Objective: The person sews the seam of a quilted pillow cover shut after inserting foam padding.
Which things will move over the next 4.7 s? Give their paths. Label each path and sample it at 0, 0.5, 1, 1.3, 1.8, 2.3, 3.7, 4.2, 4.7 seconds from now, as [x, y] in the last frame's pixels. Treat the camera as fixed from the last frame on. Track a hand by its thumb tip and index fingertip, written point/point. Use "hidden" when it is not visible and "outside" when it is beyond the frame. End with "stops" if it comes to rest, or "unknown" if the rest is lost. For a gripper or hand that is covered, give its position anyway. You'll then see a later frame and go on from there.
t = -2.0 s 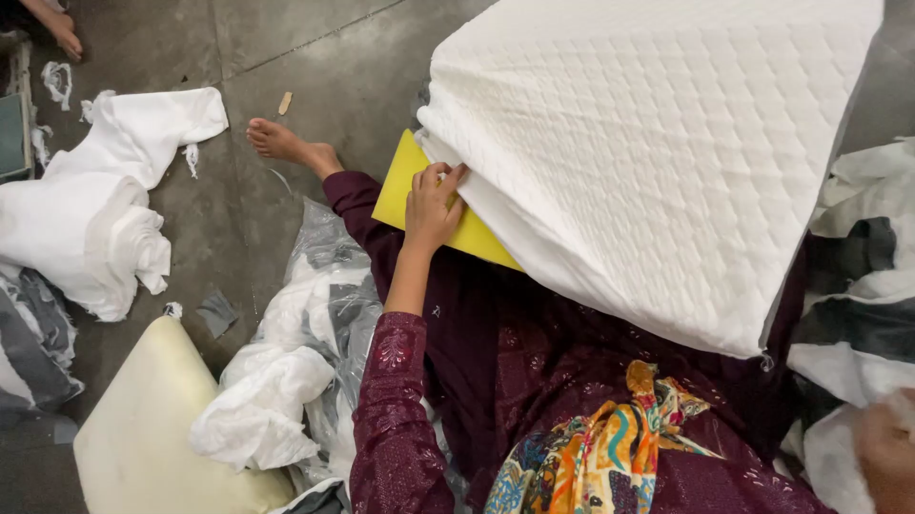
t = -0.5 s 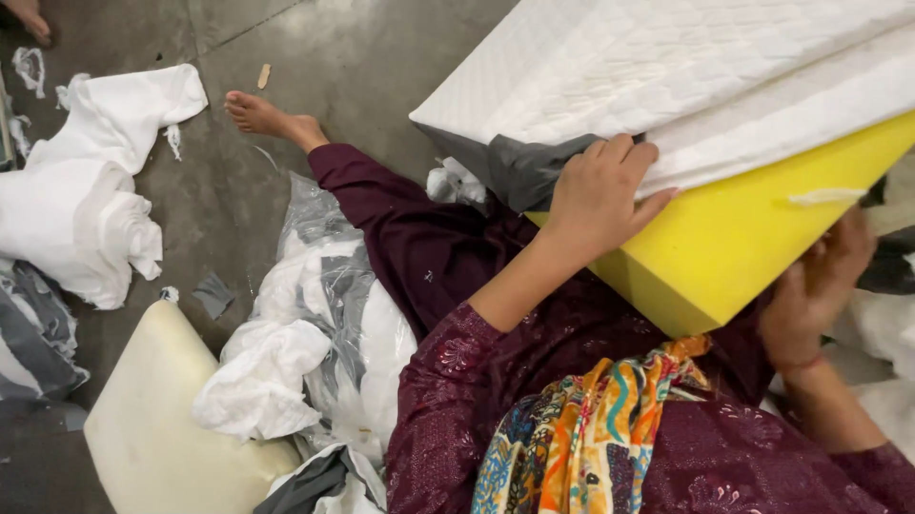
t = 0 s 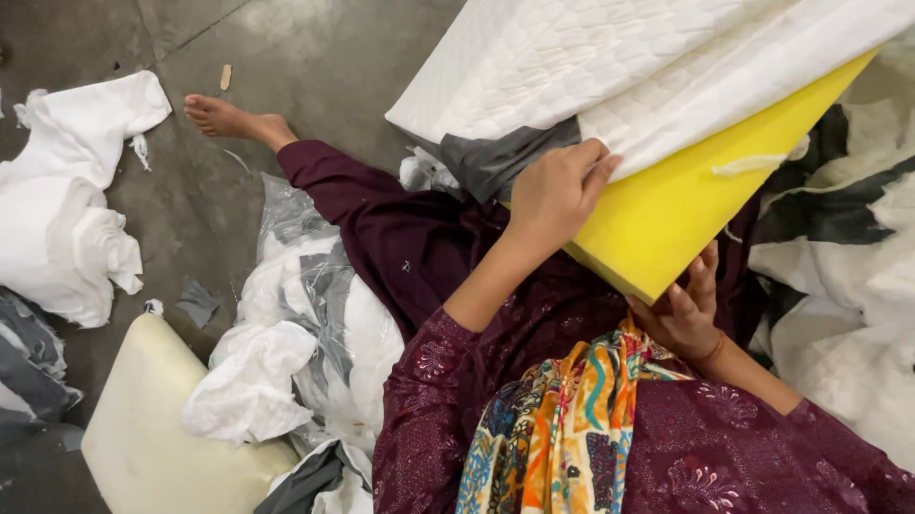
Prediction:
white and grey quilted pillow cover: [643, 79] [673, 122] [663, 116] [649, 115] [658, 118] [624, 117] [603, 153] [595, 161] [631, 142]
yellow foam wedge: [693, 207] hidden hidden hidden hidden hidden hidden hidden [606, 192]
left hand: [621, 164]/[605, 162] [759, 325]/[771, 312] [695, 358]/[690, 348] [653, 202]/[644, 190] [643, 180]/[627, 147] [677, 208]/[671, 201] [646, 252]/[649, 224] [643, 255]/[642, 246] [714, 252]/[724, 217]
right hand: [632, 294]/[670, 281] [637, 269]/[685, 240] [652, 277]/[689, 240] [647, 296]/[671, 258] [651, 318]/[666, 276] [623, 277]/[628, 222] [643, 286]/[640, 275] [636, 276]/[641, 260] [758, 245]/[740, 232]

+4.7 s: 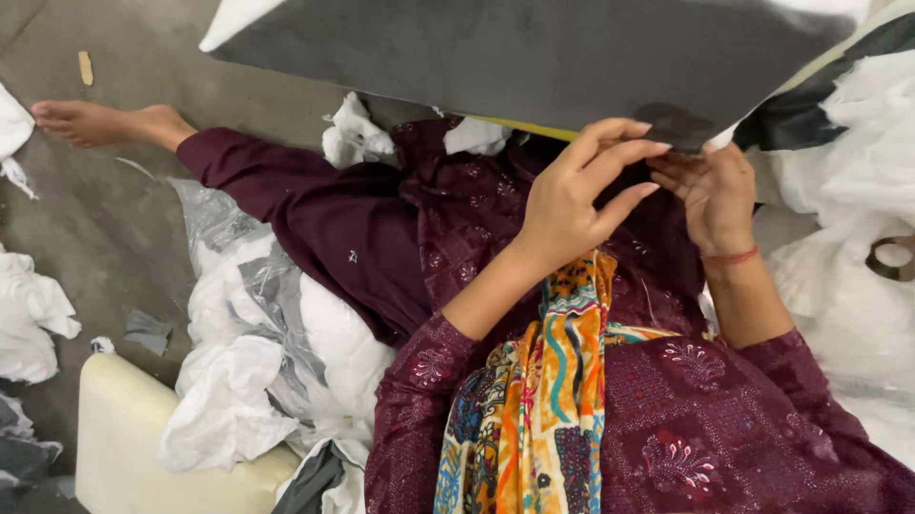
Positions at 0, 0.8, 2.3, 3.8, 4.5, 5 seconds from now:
white and grey quilted pillow cover: [543, 60] [543, 73] outside outside outside outside
left hand: [651, 187]/[654, 144] [617, 168]/[606, 174] [490, 133]/[498, 131] [659, 225]/[566, 153] [269, 235]/[255, 214] [364, 208]/[304, 215]
right hand: [707, 146]/[686, 134] [686, 166]/[676, 187] [582, 52]/outside outside [564, 321]/[550, 320] outside

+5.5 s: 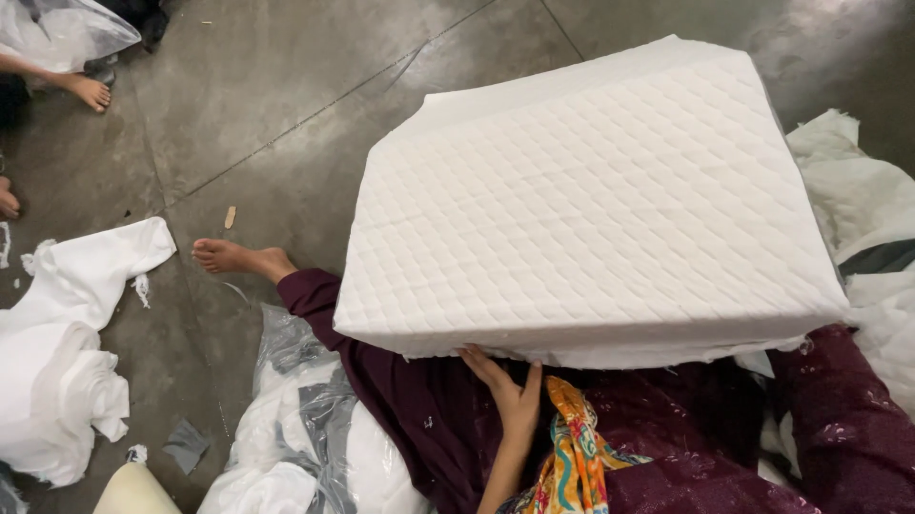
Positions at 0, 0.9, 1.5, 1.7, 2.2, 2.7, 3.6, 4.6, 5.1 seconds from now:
white and grey quilted pillow cover: [586, 207] [653, 184] [651, 191] [646, 194] [640, 202] [648, 200] [617, 196] [516, 207] [513, 213]
left hand: [536, 361]/[468, 345] [547, 310]/[510, 278] [576, 345]/[560, 331] [590, 356]/[591, 345] [605, 370]/[610, 368] [609, 369]/[612, 368] [637, 347]/[634, 336] [630, 331]/[624, 314] [426, 300]/[450, 274]
right hand: [875, 124]/[832, 125] [772, 242]/[736, 236] [711, 304]/[713, 293] [680, 337]/[670, 344] [653, 373]/[652, 387] [650, 382]/[646, 392] [666, 360]/[674, 362] [654, 340]/[661, 343] [651, 335]/[654, 336]

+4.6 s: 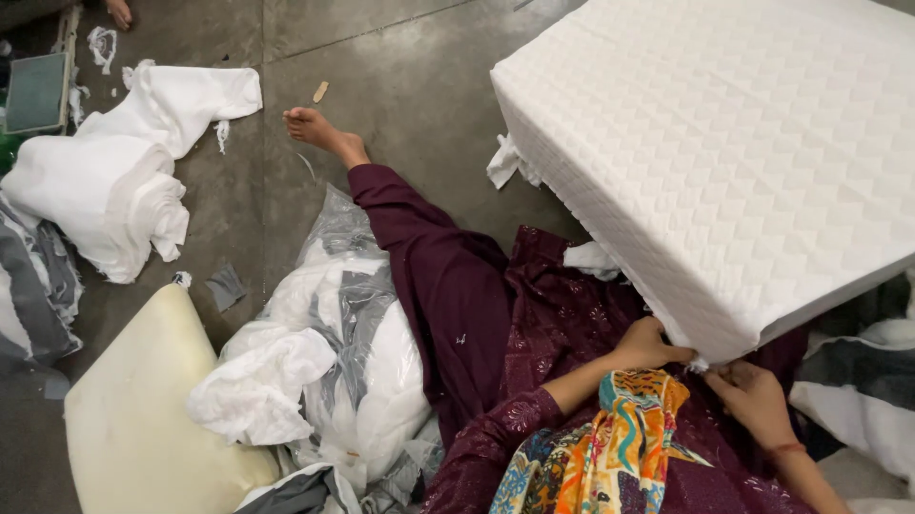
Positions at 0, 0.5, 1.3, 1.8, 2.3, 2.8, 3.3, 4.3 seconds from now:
white and grey quilted pillow cover: [722, 157] [716, 162] [695, 161] [709, 155] [704, 158] [726, 161] stops
left hand: [690, 354]/[690, 338] [503, 244]/[531, 232] [592, 280]/[569, 250] [586, 277]/[590, 254] [607, 252]/[603, 235] [601, 266]/[593, 260] [616, 279]/[618, 248] [537, 284]/[485, 236]
right hand: [708, 374]/[713, 380] [708, 367]/[710, 370] [710, 370]/[711, 374] [719, 375]/[719, 377] [721, 378]/[723, 381] [769, 415]/[769, 409] [771, 406]/[775, 405] [729, 298]/[751, 283]

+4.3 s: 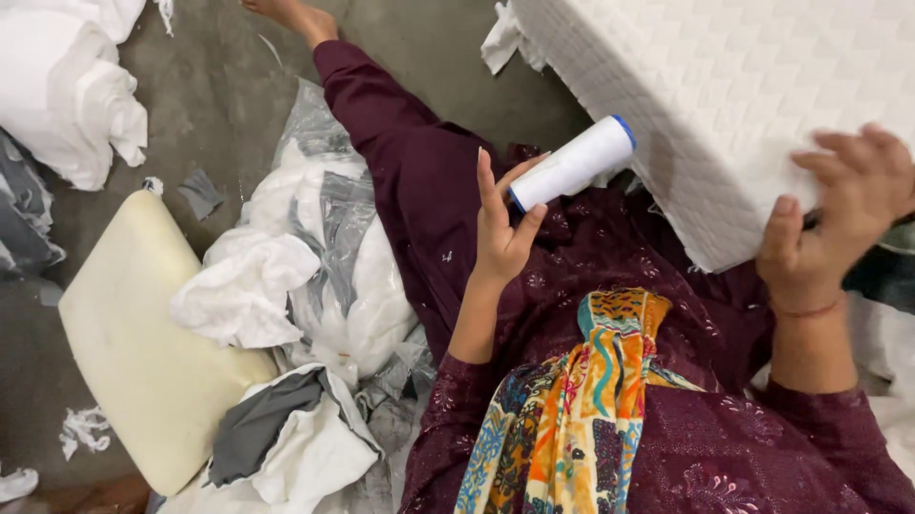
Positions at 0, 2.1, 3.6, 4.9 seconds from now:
white and grey quilted pillow cover: [736, 100] [690, 93] [672, 75] [645, 163]
white thread spool with blue ends: [572, 164] [524, 271] [463, 279] [597, 251]
sewing needle: hidden hidden [734, 59] [768, 50]
left hand: [544, 201]/[481, 148] [524, 240]/[534, 242] [471, 232]/[463, 230] [567, 183]/[587, 192]
right hand: [772, 201]/[799, 180] outside [739, 59]/[739, 47] [652, 252]/[649, 275]

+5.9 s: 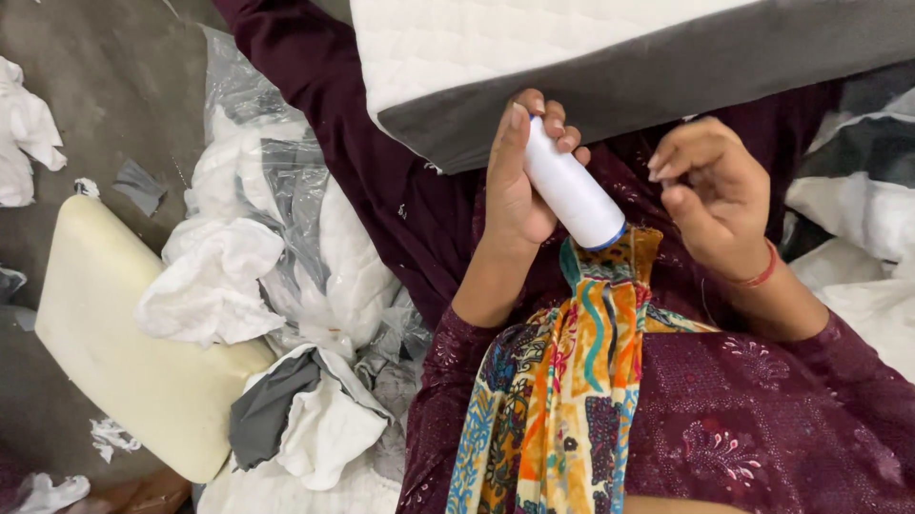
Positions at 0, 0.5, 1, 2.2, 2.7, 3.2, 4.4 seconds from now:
white thread spool with blue ends: [572, 186] [575, 156] [539, 189] hidden [562, 178] stops
length of white thread: hidden hidden [634, 185] [742, 176] [730, 180] [716, 184] [695, 183]
left hand: [517, 114]/[539, 115] [544, 129]/[516, 92] [523, 155]/[492, 133] [587, 192]/[584, 184] [536, 189]/[537, 190] [590, 189]/[590, 187] [678, 151]/[659, 142]
right hand: [656, 192]/[665, 176] [601, 232]/[646, 132] [701, 197]/[683, 214] unknown

